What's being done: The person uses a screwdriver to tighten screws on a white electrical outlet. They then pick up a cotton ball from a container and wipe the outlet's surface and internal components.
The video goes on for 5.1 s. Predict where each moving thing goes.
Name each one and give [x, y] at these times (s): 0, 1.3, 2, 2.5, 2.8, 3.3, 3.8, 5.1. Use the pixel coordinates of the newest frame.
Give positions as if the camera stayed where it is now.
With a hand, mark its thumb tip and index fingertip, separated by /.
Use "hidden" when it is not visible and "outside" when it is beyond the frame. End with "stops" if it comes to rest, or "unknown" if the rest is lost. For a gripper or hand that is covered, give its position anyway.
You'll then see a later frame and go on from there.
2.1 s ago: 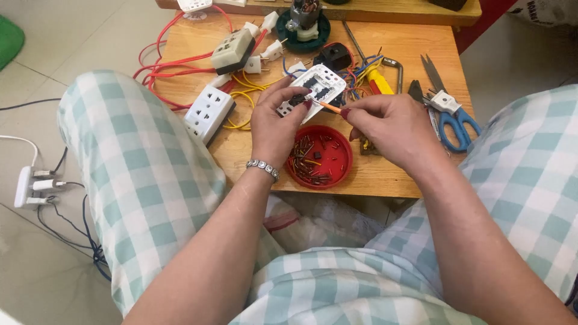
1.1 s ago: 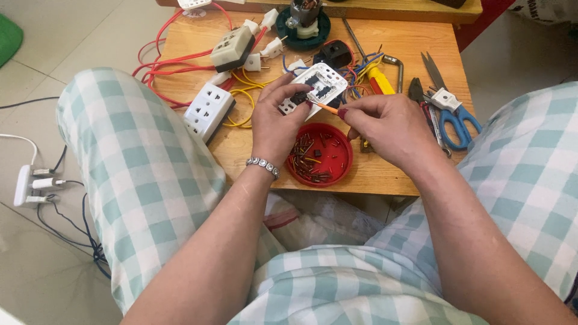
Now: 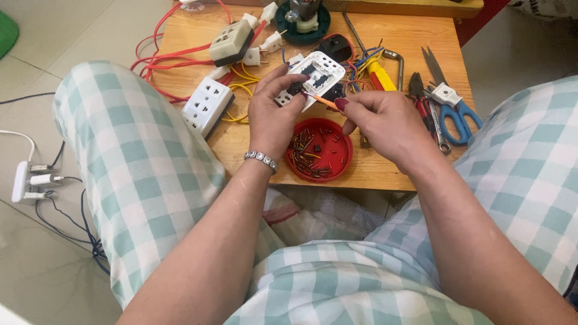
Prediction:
right hand: [352, 111]/[341, 112] [348, 112]/[339, 114] [348, 114]/[343, 117] [343, 114]/[335, 117] [338, 122]/[339, 114] [337, 120]/[333, 119] [339, 120]/[332, 116] [344, 122]/[329, 124]

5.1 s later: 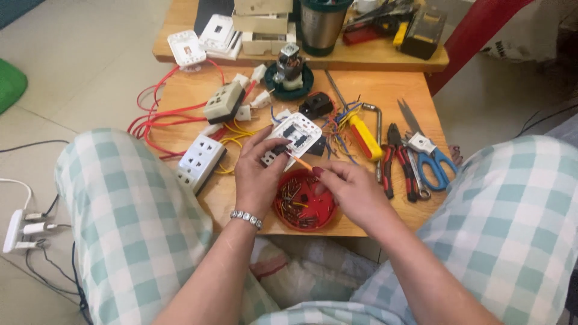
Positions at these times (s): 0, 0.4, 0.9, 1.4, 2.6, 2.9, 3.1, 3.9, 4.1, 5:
white electrical outlet plate: [291, 141] [288, 140] [290, 136] [294, 135] [293, 135] [293, 133] [292, 134] [294, 126] [292, 128] [297, 123]
left hand: [287, 153]/[289, 140] [283, 154]/[286, 140] [285, 148]/[287, 134] [288, 147]/[290, 134] [288, 146]/[290, 131] [288, 146]/[289, 131] [287, 146]/[289, 131] [287, 143]/[290, 130] [286, 144]/[289, 132] [289, 141]/[294, 128]
right hand: [326, 176]/[314, 175] [315, 181]/[314, 173] [317, 183]/[314, 166] [316, 177]/[317, 166] [323, 170]/[308, 169] [321, 176]/[313, 165] [324, 169]/[309, 167] [316, 178]/[315, 164] [321, 170]/[312, 168] [317, 173]/[314, 159]

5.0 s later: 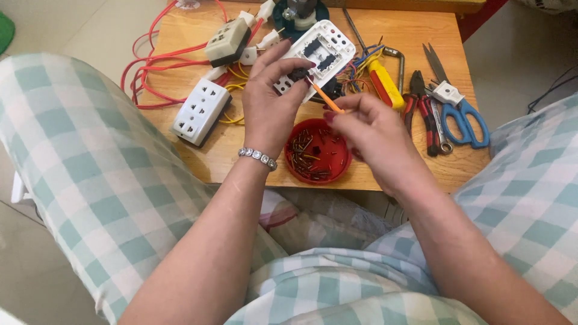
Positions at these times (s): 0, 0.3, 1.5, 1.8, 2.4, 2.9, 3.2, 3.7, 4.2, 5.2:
right hand: [338, 121]/[333, 107] [338, 116]/[333, 110] [344, 109]/[328, 111] [335, 114]/[330, 112] [343, 108]/[326, 116] [340, 109]/[326, 111] [342, 112]/[331, 112] [338, 109]/[327, 120] [337, 110]/[323, 122] [335, 125]/[332, 112]

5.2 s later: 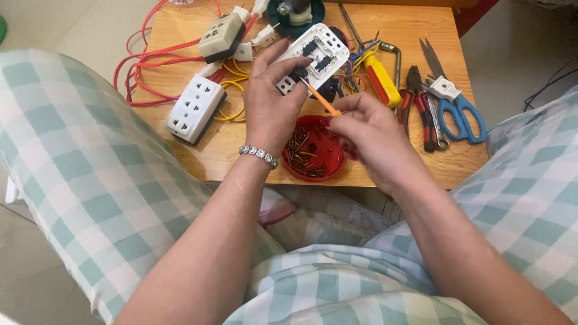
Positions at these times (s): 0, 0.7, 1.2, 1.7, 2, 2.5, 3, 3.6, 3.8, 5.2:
thin orange screwdriver: [330, 108] [328, 103] [328, 110] [331, 110] [327, 104] [331, 109] [327, 106] [333, 117] [336, 124] [333, 118]
right hand: [334, 122]/[332, 109] [341, 115]/[331, 110] [340, 107]/[325, 125] [344, 103]/[326, 122] [337, 110]/[330, 121] [342, 110]/[325, 115] [336, 110]/[322, 115] [337, 108]/[319, 110] [342, 113]/[321, 114] [340, 111]/[325, 114]

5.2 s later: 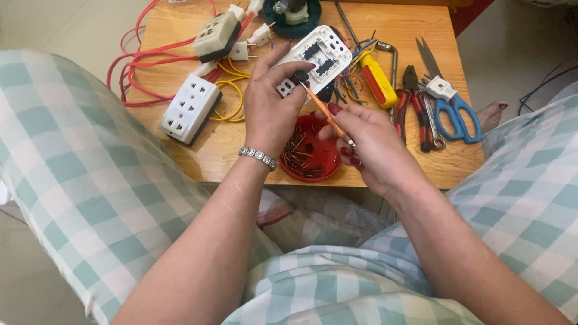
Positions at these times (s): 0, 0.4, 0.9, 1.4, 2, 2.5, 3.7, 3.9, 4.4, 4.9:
white electrical outlet plate: [313, 63] [316, 65] [343, 60] [341, 95] [337, 99] [335, 99] [268, 71] [248, 68] [271, 75] [260, 69]
thin orange screwdriver: [331, 119] [327, 109] [401, 81] [375, 108] hidden hidden [362, 104] stops
left hand: [300, 91]/[312, 69] [301, 93]/[315, 71] [317, 86]/[321, 60] [309, 95]/[328, 111] [329, 113]/[326, 107] [328, 110]/[323, 103] [263, 74]/[265, 74] [268, 87]/[248, 69] [280, 88]/[262, 73] [261, 86]/[255, 79]
right hand: [337, 112]/[322, 115] [333, 113]/[320, 118] [391, 68]/[375, 57] [381, 64]/[362, 83] [378, 74]/[375, 91] [378, 74]/[373, 93] [367, 81]/[346, 92] [364, 84]/[345, 93] stops

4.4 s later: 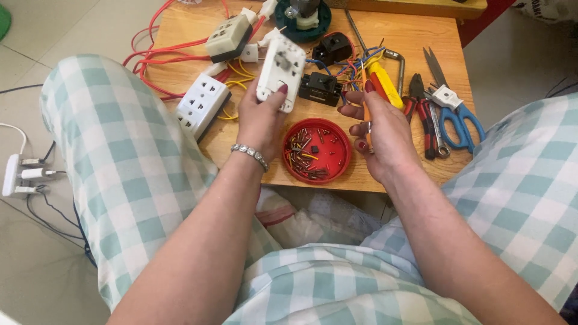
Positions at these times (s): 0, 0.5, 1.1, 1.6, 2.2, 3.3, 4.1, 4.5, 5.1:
white electrical outlet plate: [281, 73] [270, 67] [280, 69] [278, 67] [278, 68] [277, 60] stops
thin orange screwdriver: [366, 104] [365, 105] [347, 123] [344, 124] [362, 116] [386, 89] [371, 99] [359, 99] [374, 82]
red round dish of screws: [316, 151] [316, 151] [316, 151] [316, 151] [331, 142] [320, 146] stops
left hand: [290, 85]/[272, 70] [271, 84]/[264, 76] [280, 95]/[245, 70] [278, 95]/[273, 71] [278, 95]/[277, 72] [287, 96]/[286, 85] [291, 90]/[283, 81] [290, 96]/[282, 91] [292, 93]/[288, 91]
right hand: [370, 86]/[350, 94] [369, 86]/[349, 93] [336, 136]/[338, 125] [341, 132]/[345, 121] [357, 128]/[357, 120] [379, 97]/[376, 97] [365, 109]/[356, 110] [354, 111]/[346, 107] [360, 90]/[360, 84]

